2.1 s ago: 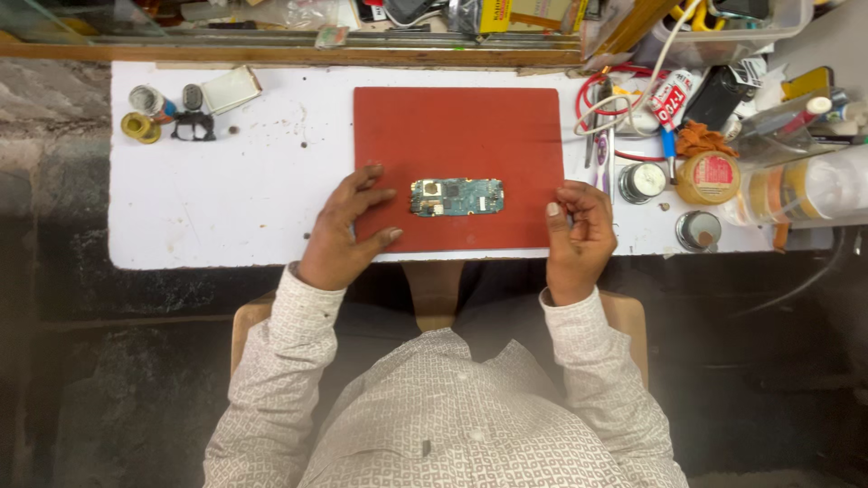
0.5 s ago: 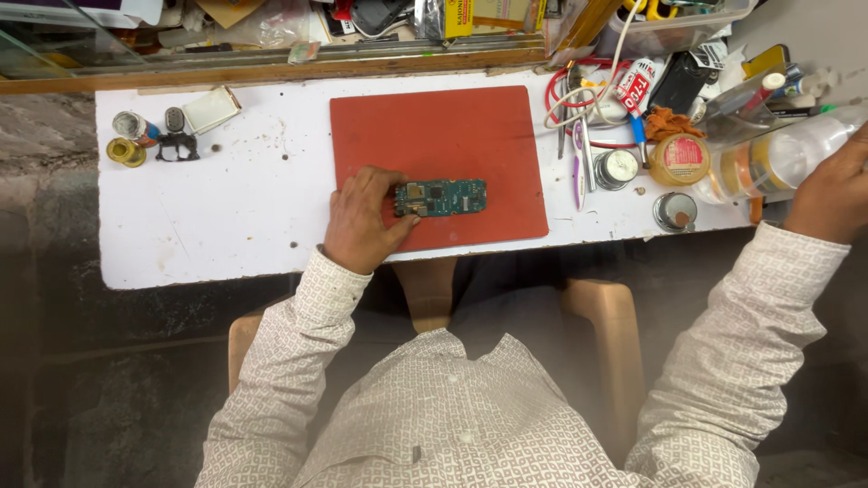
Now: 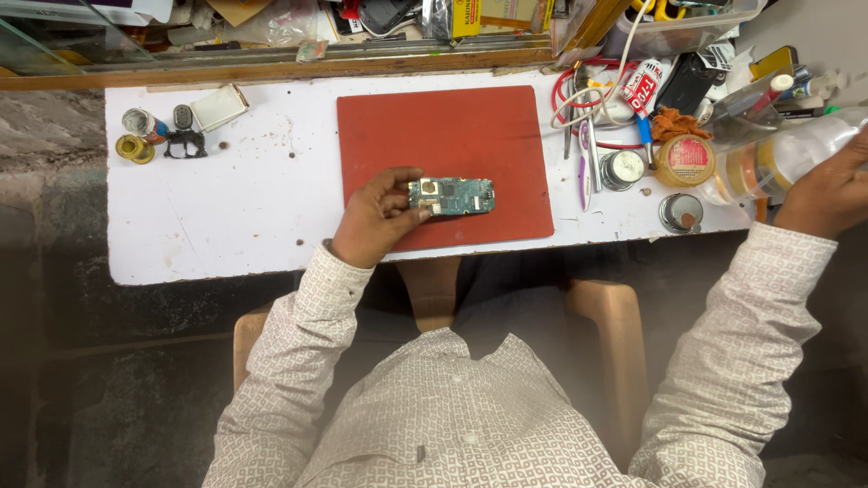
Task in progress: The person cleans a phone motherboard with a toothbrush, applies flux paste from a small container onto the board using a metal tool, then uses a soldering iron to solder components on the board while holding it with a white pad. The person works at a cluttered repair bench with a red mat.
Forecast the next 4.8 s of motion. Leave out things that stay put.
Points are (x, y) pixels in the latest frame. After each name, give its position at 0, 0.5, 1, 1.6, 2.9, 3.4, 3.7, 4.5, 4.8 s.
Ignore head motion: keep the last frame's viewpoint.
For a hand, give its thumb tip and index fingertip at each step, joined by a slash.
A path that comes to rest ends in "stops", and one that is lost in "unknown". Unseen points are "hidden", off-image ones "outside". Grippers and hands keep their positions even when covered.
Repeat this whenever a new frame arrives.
green phone motherboard: (450, 197) (453, 168) (477, 179) (473, 185) (447, 186) stops
clear plastic bottle: (797, 159) (665, 213) (481, 288) (524, 275) (791, 163) (778, 165) stops
purple and white toothbrush: (585, 163) (585, 163) (585, 163) (585, 163) (585, 163) (581, 145) (627, 203) (558, 184) (580, 135)
left hand: (423, 213)/(420, 176) (422, 190)/(415, 159) (452, 207)/(444, 173) (442, 211)/(436, 175) (418, 214)/(413, 167) stops

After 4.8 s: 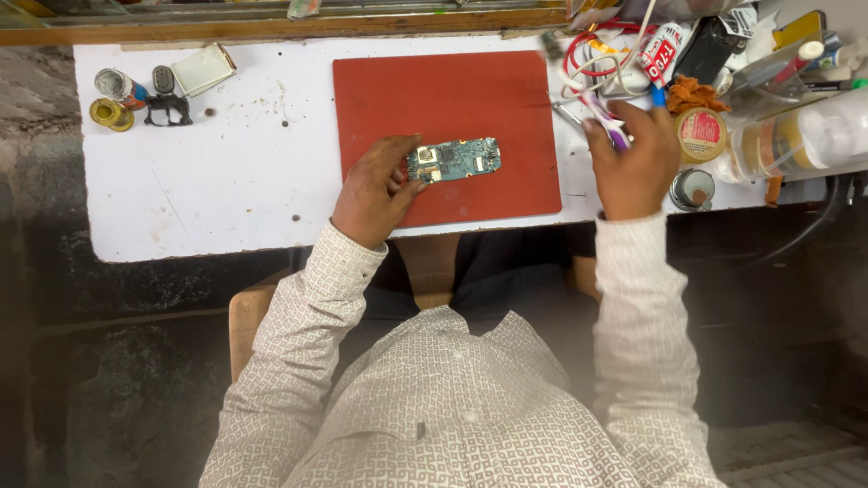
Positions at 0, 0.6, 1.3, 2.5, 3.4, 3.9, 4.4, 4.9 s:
purple and white toothbrush: (594, 106) (504, 194) (466, 190) (439, 193) (456, 202) (509, 185) (517, 182) (567, 153)
left hand: (422, 187)/(419, 138) (417, 185)/(412, 129) (421, 185)/(402, 127) (422, 187)/(393, 112) (418, 185)/(398, 117) (418, 184)/(398, 121) (419, 185)/(400, 126) (420, 186)/(407, 131)
right hand: (590, 129)/(612, 108) (527, 234)/(525, 203) (488, 244)/(483, 201) (466, 247)/(457, 203) (485, 256)/(482, 209) (517, 237)/(513, 194) (542, 222)/(536, 192) (612, 182)/(591, 155)

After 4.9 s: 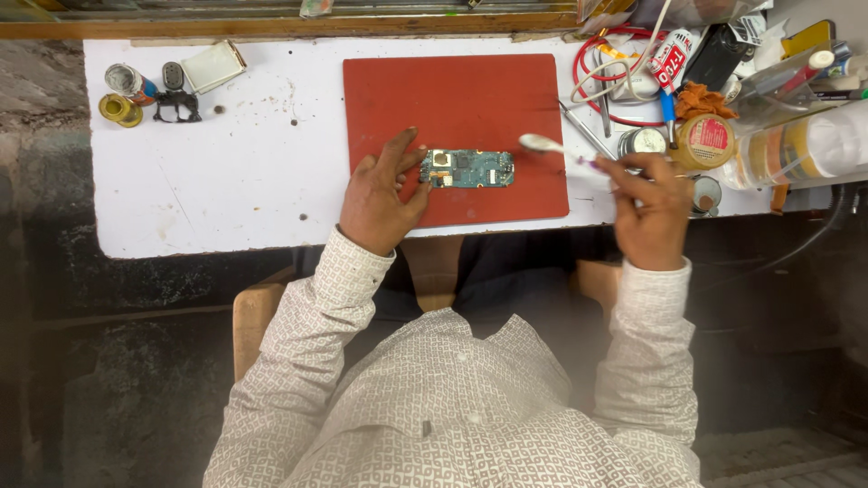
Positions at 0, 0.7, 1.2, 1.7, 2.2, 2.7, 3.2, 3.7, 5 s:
green phone motherboard: (467, 168) (466, 169) (468, 168) (468, 168) (469, 168) (468, 167) (468, 168) (468, 168) (458, 141)
purple and white toothbrush: (576, 157) (523, 171) (574, 179) (536, 188) (549, 174) (535, 196) (504, 204) (480, 204) (589, 181)
left hand: (426, 187)/(414, 132) (425, 185)/(413, 133) (428, 187)/(414, 133) (428, 188)/(415, 133) (426, 187)/(414, 135) (426, 187)/(414, 134) (426, 189)/(415, 136) (426, 185)/(411, 133) (422, 132)/(425, 122)
right hand: (618, 186)/(598, 159) (580, 185)/(546, 165) (599, 204)/(593, 180) (569, 211)/(557, 188) (573, 206)/(574, 181) (552, 231)/(552, 207) (526, 248)/(520, 217) (514, 261)/(506, 221) (582, 225)/(594, 202)

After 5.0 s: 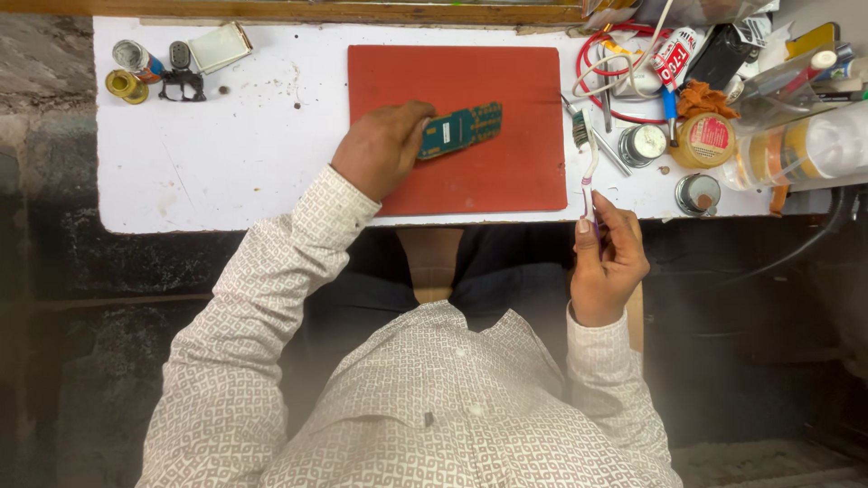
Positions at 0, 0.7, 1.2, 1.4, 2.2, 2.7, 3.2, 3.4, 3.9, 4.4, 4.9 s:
green phone motherboard: (458, 130) (467, 152) stops
purple and white toothbrush: (589, 176) (571, 157) (552, 104) (548, 104) (558, 105) stops
round yellow flux container: (703, 142) (703, 142) (703, 142) (703, 142) (703, 142) (703, 142) (703, 142) (698, 136) (704, 133) (408, 240) (308, 152)
round lid with red label: (711, 137) (711, 137) (711, 137) (711, 137) (711, 137) (711, 137) (711, 137) (705, 132) (716, 135) (420, 239) (658, 129)
left hand: (424, 121)/(428, 111) (435, 175)/(433, 140) (443, 187)/(434, 140) (445, 191)/(434, 135) (440, 191)/(428, 132) (409, 179)/(395, 132) (308, 177)/(299, 161) (310, 177)/(300, 162) (313, 178)/(300, 168) (389, 239)/(418, 203) (245, 129)/(312, 117)
right hand: (580, 220)/(592, 197) (570, 197)/(580, 172) (564, 142)/(572, 119) (559, 141)/(568, 119) (551, 163)/(562, 148) (631, 194)/(651, 210) (708, 174)/(732, 159) (678, 155)/(711, 112) (667, 160)/(734, 110) (396, 273)/(409, 204) (625, 153)/(669, 108)

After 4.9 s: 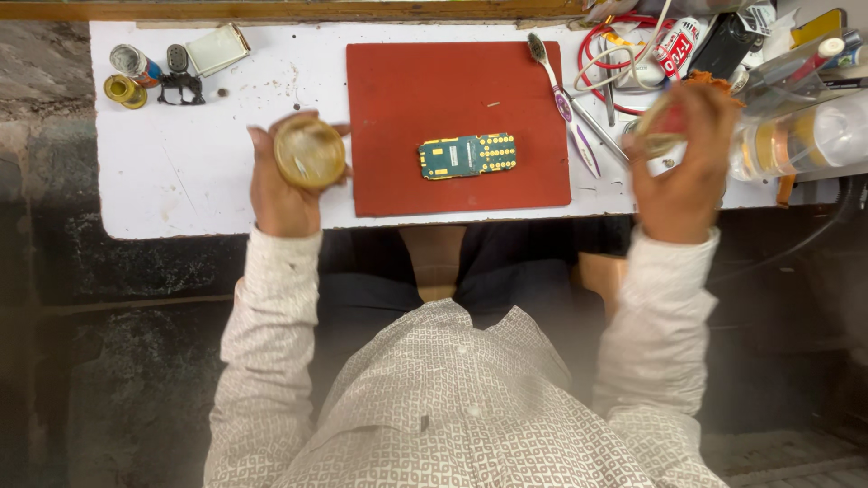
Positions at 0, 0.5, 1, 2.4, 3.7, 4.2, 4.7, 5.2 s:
round yellow flux container: (309, 153) (309, 126) (327, 123) (381, 156) (299, 90) (281, 90) stops
round lid with red label: (662, 122) (703, 116) stops
slim metal blade tool: (599, 133) (599, 133) (614, 111) (442, 161) (527, 176) (520, 183) (512, 176) (511, 179)
left hand: (245, 131)/(312, 118) (254, 109)/(307, 94) (357, 158)/(315, 83) (400, 200)/(383, 116) (330, 122)/(267, 65) (446, 192)/(433, 136) (447, 186)/(435, 136) (448, 186)/(435, 136)
right hand: (629, 146)/(673, 100) (610, 142)/(622, 132) (636, 137)/(640, 132) (454, 167)/(458, 148) (571, 174)/(554, 171) (537, 194)/(541, 185) (527, 191)/(533, 180) (527, 192)/(531, 183)

